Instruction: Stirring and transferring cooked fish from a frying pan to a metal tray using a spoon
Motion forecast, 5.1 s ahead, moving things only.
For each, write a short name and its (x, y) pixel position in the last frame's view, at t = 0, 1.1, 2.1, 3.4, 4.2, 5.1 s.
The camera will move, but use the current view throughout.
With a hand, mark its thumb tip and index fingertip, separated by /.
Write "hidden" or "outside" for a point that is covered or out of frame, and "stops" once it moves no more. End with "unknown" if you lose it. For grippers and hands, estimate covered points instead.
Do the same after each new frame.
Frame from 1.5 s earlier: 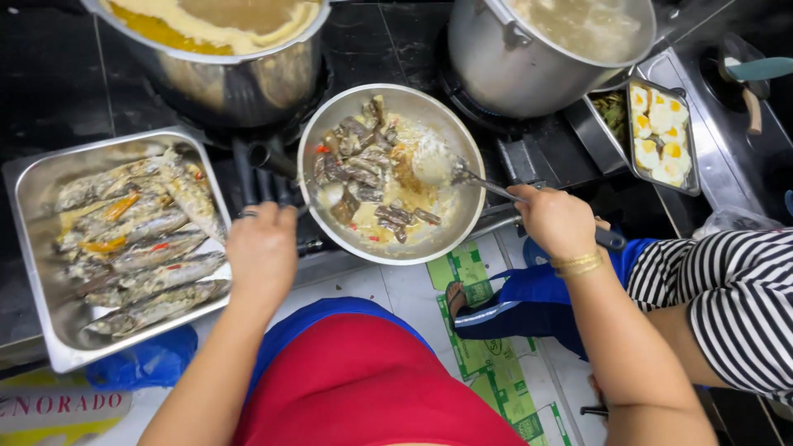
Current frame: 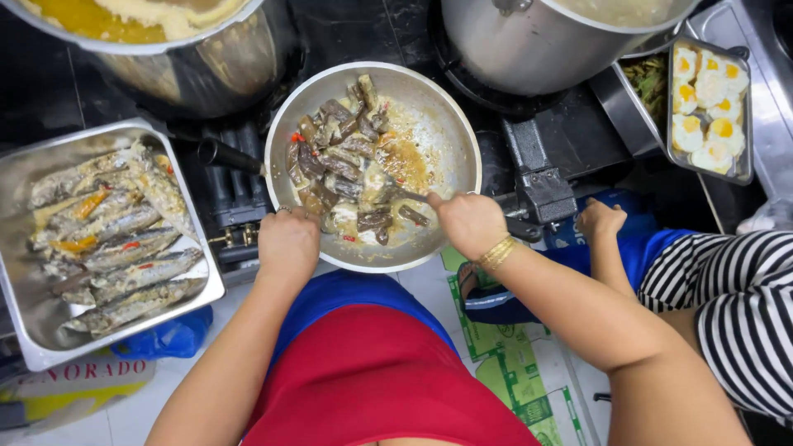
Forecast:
large metal serving spoon with black handle: (428, 199) (459, 151) (451, 176) (470, 177) (445, 214) (315, 260)
small metal spoon: (325, 223) hidden hidden hidden (344, 204) (39, 279)
small whole cooked fish: hidden hidden (369, 158) (385, 183) (368, 198) (232, 256)
left hand: (307, 226)/(309, 231) (302, 226)/(302, 229) (304, 216)/(306, 215) (324, 171)/(326, 179) (326, 185)/(328, 187) (29, 314)/(18, 305)
right hand: (445, 209)/(433, 201) (481, 155)/(476, 156) (474, 187)/(458, 177) (488, 188)/(474, 179) (476, 236)/(462, 218) (351, 287)/(336, 265)

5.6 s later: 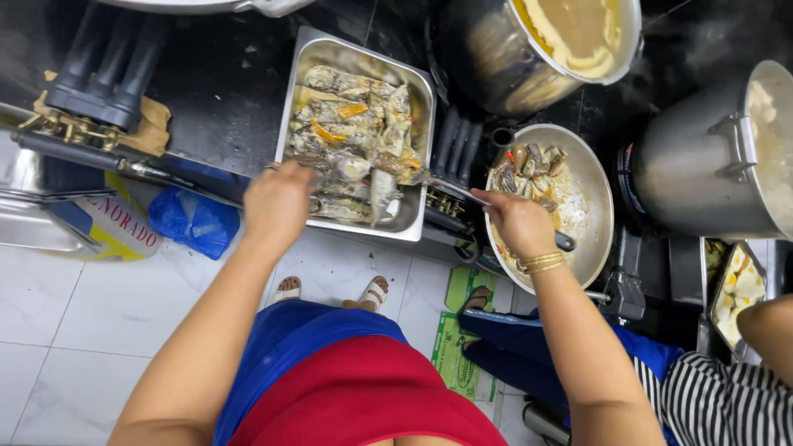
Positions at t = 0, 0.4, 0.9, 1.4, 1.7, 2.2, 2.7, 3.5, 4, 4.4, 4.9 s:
large metal serving spoon with black handle: (468, 196) (478, 188) (487, 233) (491, 225) (483, 205) (442, 232) (578, 265) (590, 291) (569, 300) (588, 294) (493, 236)
small metal spoon: (325, 168) (336, 168) (357, 193) (335, 176) (345, 178) (325, 177) (340, 184) (474, 217) (472, 222) (474, 232) (317, 216)
sauce-covered fish piece with red chili: hidden hidden hidden hidden hidden hidden (542, 255) (516, 249) (515, 245) (543, 237) (407, 194)
left hand: (310, 191)/(312, 183) (319, 187)/(319, 181) (339, 194)/(342, 197) (317, 180)/(318, 185) (327, 186)/(328, 191) (307, 185)/(304, 194) (316, 203)/(319, 190) (454, 226)/(458, 218) (453, 231)/(457, 222) (453, 241)/(458, 231) (298, 241)/(299, 229)
right hand: (485, 208)/(475, 196) (503, 201)/(488, 194) (528, 254)/(504, 245) (518, 241)/(497, 226) (509, 226)/(491, 211) (465, 257)/(450, 242) (595, 304)/(591, 281) (602, 295)/(591, 290) (582, 317)/(576, 305) (610, 324)/(605, 306) (513, 253)/(507, 240)

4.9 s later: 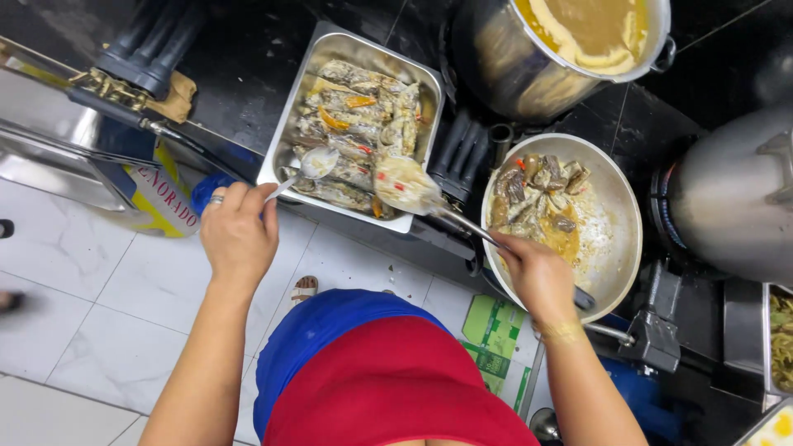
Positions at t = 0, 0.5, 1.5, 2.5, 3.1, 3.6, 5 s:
large metal serving spoon with black handle: (477, 230) (395, 174) (458, 189) (426, 189) (410, 188) (411, 186) (625, 248)
small metal spoon: (292, 181) (250, 159) (274, 147) (265, 137) (275, 129) (276, 125) (496, 167)
sauce-covered fish piece with red chili: (400, 183) (316, 160) (335, 175) stops
pale sauce-covered fish piece: hidden hidden hidden hidden hidden (528, 99) (581, 185)
left hand: (272, 202)/(272, 190) (227, 171)/(232, 169) (247, 148)/(251, 151) (262, 153)/(262, 157) (271, 141)/(278, 143) (262, 124)/(263, 123) (470, 177)/(475, 170)
right hand: (496, 251)/(492, 237) (414, 183)/(408, 179) (471, 198)/(463, 193) (454, 198)/(436, 192) (444, 213)/(431, 208) (432, 208)/(429, 215) (631, 258)/(628, 250)

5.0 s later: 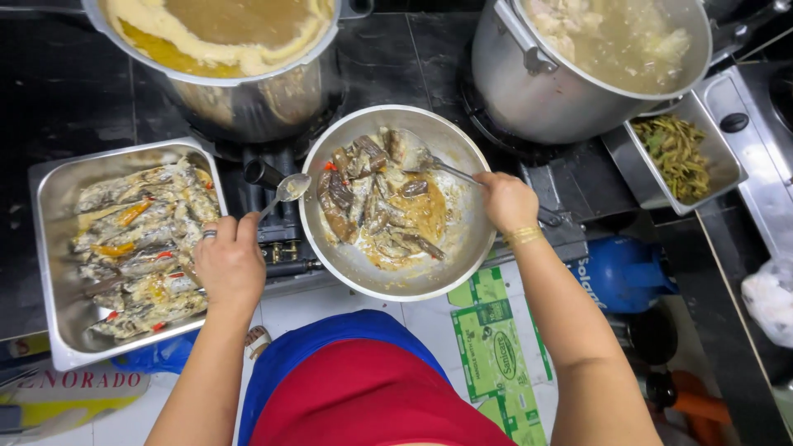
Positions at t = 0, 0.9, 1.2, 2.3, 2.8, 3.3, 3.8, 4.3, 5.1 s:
large metal serving spoon with black handle: (471, 180) (347, 246) (203, 250) (192, 231) (214, 217) (212, 204) (210, 208) (218, 214) (202, 214)
small metal spoon: (275, 202) (9, 311) (40, 300) (43, 298) (10, 306) (69, 256) (59, 254) (70, 262) (83, 256)
pale sauce-covered fish piece: (403, 146) (263, 218) (122, 250) (131, 245) (150, 222) (152, 206) (145, 211) (153, 215) (140, 214)
left hand: (253, 229)/(254, 219) outside (26, 325)/(19, 321) (26, 319)/(31, 320) outside (61, 271)/(66, 273) (44, 270)/(52, 273) (57, 277)/(66, 281) (69, 268)/(73, 272)
right hand: (481, 186)/(475, 180) (382, 263)/(372, 246) (227, 254)/(218, 247) (210, 224)/(209, 229) (237, 221)/(227, 215) (237, 209)/(229, 205) (230, 212)/(225, 210) (236, 220)/(232, 215) (221, 216)/(213, 218)

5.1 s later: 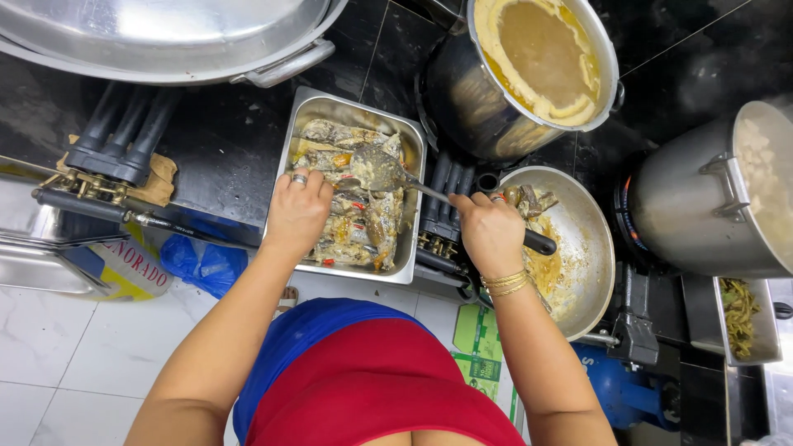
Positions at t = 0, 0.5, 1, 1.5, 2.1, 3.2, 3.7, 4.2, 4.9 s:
large metal serving spoon with black handle: (446, 198) (437, 157) (435, 161) (430, 166) (447, 177) (585, 314) (670, 273) (640, 278) (591, 244)
small metal spoon: (337, 183) (342, 135) (315, 127) (318, 124) (320, 145) (521, 213) (522, 205) (519, 207) (525, 226)
pale sauce-covered fish piece: (374, 168) (370, 122) (368, 118) (373, 140) hidden hidden hidden hidden hidden
left hand: (323, 188)/(323, 192) (329, 136)/(328, 143) (305, 133)/(306, 139) (301, 125)/(301, 134) (294, 163)/(294, 150) (510, 216)/(504, 217) (508, 210)/(507, 212) (502, 214)/(503, 212) (511, 226)/(511, 230)
right hand: (463, 207)/(453, 205) (455, 165)/(447, 164) (457, 175)/(445, 168) (445, 181)/(431, 169) (457, 204)/(454, 183) (600, 313)/(584, 316) (685, 278)/(680, 281) (660, 300)/(649, 285) (603, 256)/(594, 250)

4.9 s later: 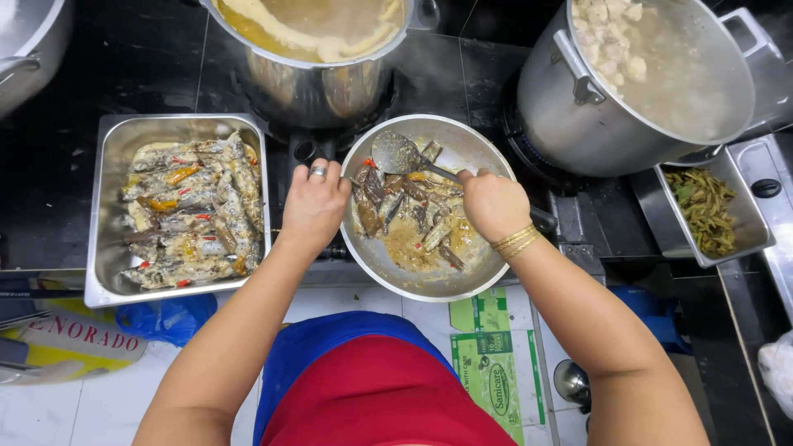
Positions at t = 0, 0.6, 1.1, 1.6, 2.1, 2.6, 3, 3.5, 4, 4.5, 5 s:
large metal serving spoon with black handle: (456, 178) (493, 230) (479, 178) (492, 167) (541, 198) (499, 218) (530, 224) (486, 206) (454, 236) (465, 220) (455, 218)
small metal spoon: (353, 181) (392, 248) (361, 187) (363, 177) (360, 171) (358, 175) (356, 165) (349, 161) (358, 159) stops
left hand: (338, 185)/(338, 189) (381, 241)/(381, 243) (344, 189)/(342, 194) (343, 177)/(342, 182) (336, 173)/(337, 178) (338, 172)/(340, 178) (333, 170)/(335, 174) (337, 164)/(337, 169) (345, 165)/(344, 169) (349, 169)/(347, 174) (352, 169)/(350, 175)
right hand: (470, 187)/(465, 184) (512, 229)/(502, 236) (493, 186)/(480, 183) (500, 177)/(489, 169) (560, 212)/(543, 202) (508, 234)/(495, 221) (563, 242)/(542, 229) (499, 213)/(495, 212) (467, 243)/(465, 239) (476, 229)/(472, 225) (464, 234)/(461, 222)

